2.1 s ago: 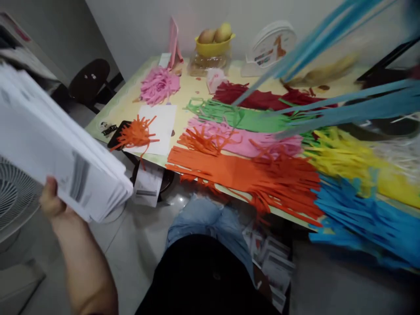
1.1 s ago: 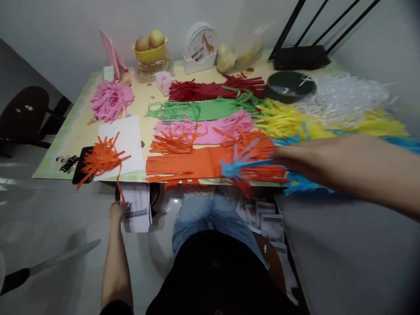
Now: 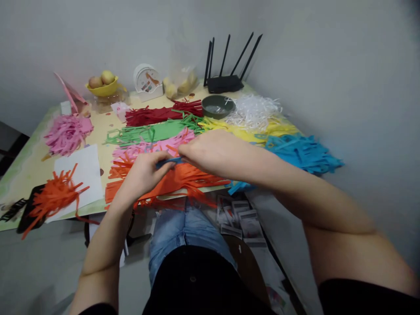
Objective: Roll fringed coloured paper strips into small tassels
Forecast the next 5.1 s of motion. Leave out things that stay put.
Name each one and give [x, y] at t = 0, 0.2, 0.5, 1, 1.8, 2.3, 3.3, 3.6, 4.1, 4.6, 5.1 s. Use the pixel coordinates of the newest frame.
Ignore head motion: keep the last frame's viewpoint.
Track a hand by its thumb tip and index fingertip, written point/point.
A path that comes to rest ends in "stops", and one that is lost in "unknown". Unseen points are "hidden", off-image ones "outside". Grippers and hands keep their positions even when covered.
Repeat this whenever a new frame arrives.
blue fringed paper strip: [173, 160] [176, 155] [173, 153] [171, 156] [175, 159] [170, 158] [172, 158] [170, 157] [173, 171] [182, 171] [166, 139]
left hand: [175, 163]/[176, 166] [167, 159]/[166, 167] [157, 158]/[162, 154] [154, 162]/[154, 173] [166, 163]/[170, 161] [152, 167]/[159, 167] [165, 162]/[157, 162] [160, 163]/[162, 161] [170, 173]/[174, 170] [163, 165]/[171, 161] [165, 142]/[169, 139]
right hand: [186, 158]/[187, 162] [187, 153]/[187, 154] [188, 148]/[186, 147] [191, 154]/[184, 160] [181, 165]/[176, 150] [190, 155]/[181, 159] [181, 157]/[179, 157] [183, 160]/[175, 159] [186, 177]/[177, 181] [172, 167]/[171, 171] [168, 140]/[166, 138]

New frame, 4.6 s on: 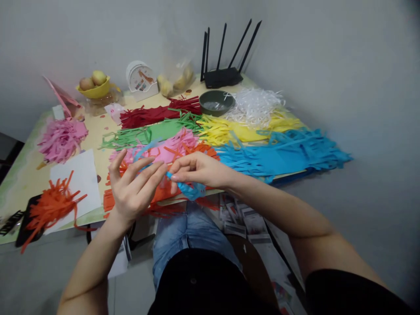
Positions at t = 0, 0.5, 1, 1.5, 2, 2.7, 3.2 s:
blue fringed paper strip: [180, 182] [161, 147] [159, 174] [160, 172] [156, 169] [147, 193] [144, 195]
left hand: [159, 175]/[168, 170] [160, 150]/[165, 147] [133, 158]/[135, 165] [147, 158]/[145, 162] [148, 158]/[147, 157] [140, 181]/[139, 180] [140, 186]/[136, 187]
right hand: [168, 179]/[169, 182] [163, 149]/[161, 147] [200, 97]/[204, 93] unknown

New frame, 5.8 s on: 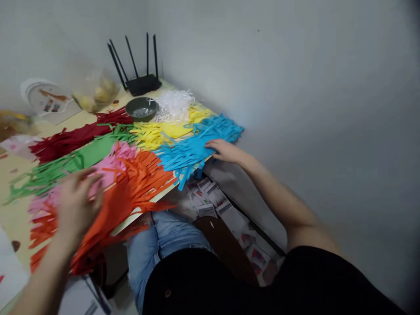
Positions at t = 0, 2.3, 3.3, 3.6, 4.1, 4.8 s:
blue fringed paper strip: [197, 147] [59, 145] [68, 208] [72, 212] [80, 211] [75, 215]
left hand: [125, 179]/[128, 171] [42, 167]/[37, 165] [8, 242]/[17, 231] outside/[27, 246] [42, 237]/[35, 211] [52, 236]/[39, 259]
right hand: [213, 153]/[205, 148] [170, 136]/[167, 130] [65, 203]/[72, 191] [87, 195]/[87, 193] [83, 208]/[75, 191] [80, 214]/[92, 202]

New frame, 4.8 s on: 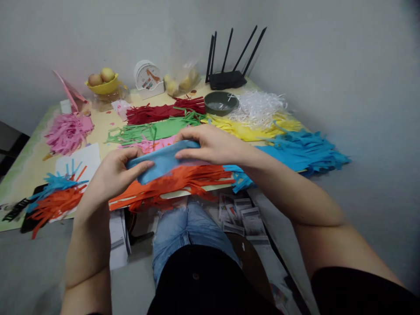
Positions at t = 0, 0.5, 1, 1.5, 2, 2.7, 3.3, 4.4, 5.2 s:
blue fringed paper strip: [163, 160] [165, 164] [164, 164] [163, 164] [168, 168] [167, 164] [167, 165] [175, 176] [168, 149]
left hand: [155, 164]/[142, 176] [152, 168]/[143, 175] [154, 169]/[142, 180] [144, 169]/[145, 168] [146, 179]/[148, 187] [148, 171]/[149, 167] [154, 173]/[153, 167] [172, 179]/[173, 182] [166, 153]/[170, 149]
right hand: [175, 158]/[181, 155] [179, 157]/[200, 160] [175, 155]/[179, 151] [183, 159]/[182, 158] [187, 159]/[193, 168] [185, 160]/[176, 160] [182, 161]/[179, 159] [192, 179]/[183, 186] [170, 149]/[167, 149]

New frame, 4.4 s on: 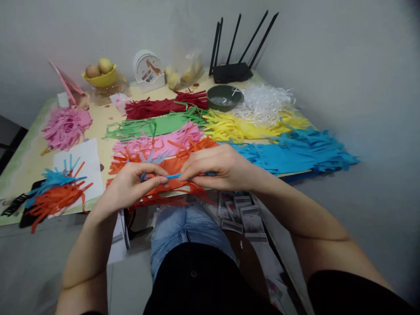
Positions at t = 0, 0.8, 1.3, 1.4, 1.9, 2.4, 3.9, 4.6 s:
blue fringed paper strip: [172, 177] [163, 150] [157, 166] [164, 167] [173, 158] [169, 162] [162, 175] [163, 173]
left hand: [169, 179]/[170, 182] [163, 151]/[167, 147] [135, 137]/[139, 141] [141, 140]/[143, 143] [163, 139]/[159, 143] [158, 147]/[154, 148] [158, 165]/[158, 164] [158, 165]/[158, 164]
right hand: [190, 180]/[181, 188] [166, 148]/[164, 148] [203, 85]/[204, 90] [208, 93]/[211, 91] [209, 105]/[212, 101] [212, 89]/[213, 89] [162, 163]/[164, 162] [159, 166]/[162, 162]

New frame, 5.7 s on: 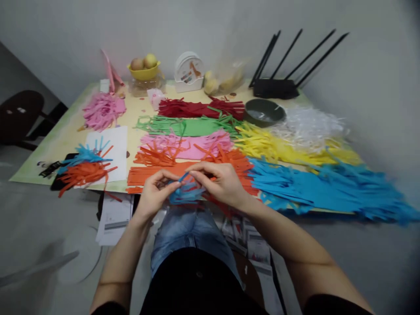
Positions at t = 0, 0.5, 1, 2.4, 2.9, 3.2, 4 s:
blue fringed paper strip: [185, 187] [84, 152] stops
dark red fringed paper strip: [200, 108] [200, 108] [200, 102] [195, 89] [137, 36] [179, 82] [192, 140]
left hand: [178, 182]/[174, 179] [102, 158]/[103, 159] [191, 108]/[194, 108] [174, 77]/[176, 74] [123, 4]/[117, 1] [168, 73]/[171, 69] [167, 135]/[169, 124]
right hand: [191, 174]/[185, 171] [198, 143]/[196, 146] [205, 111]/[205, 110] unknown

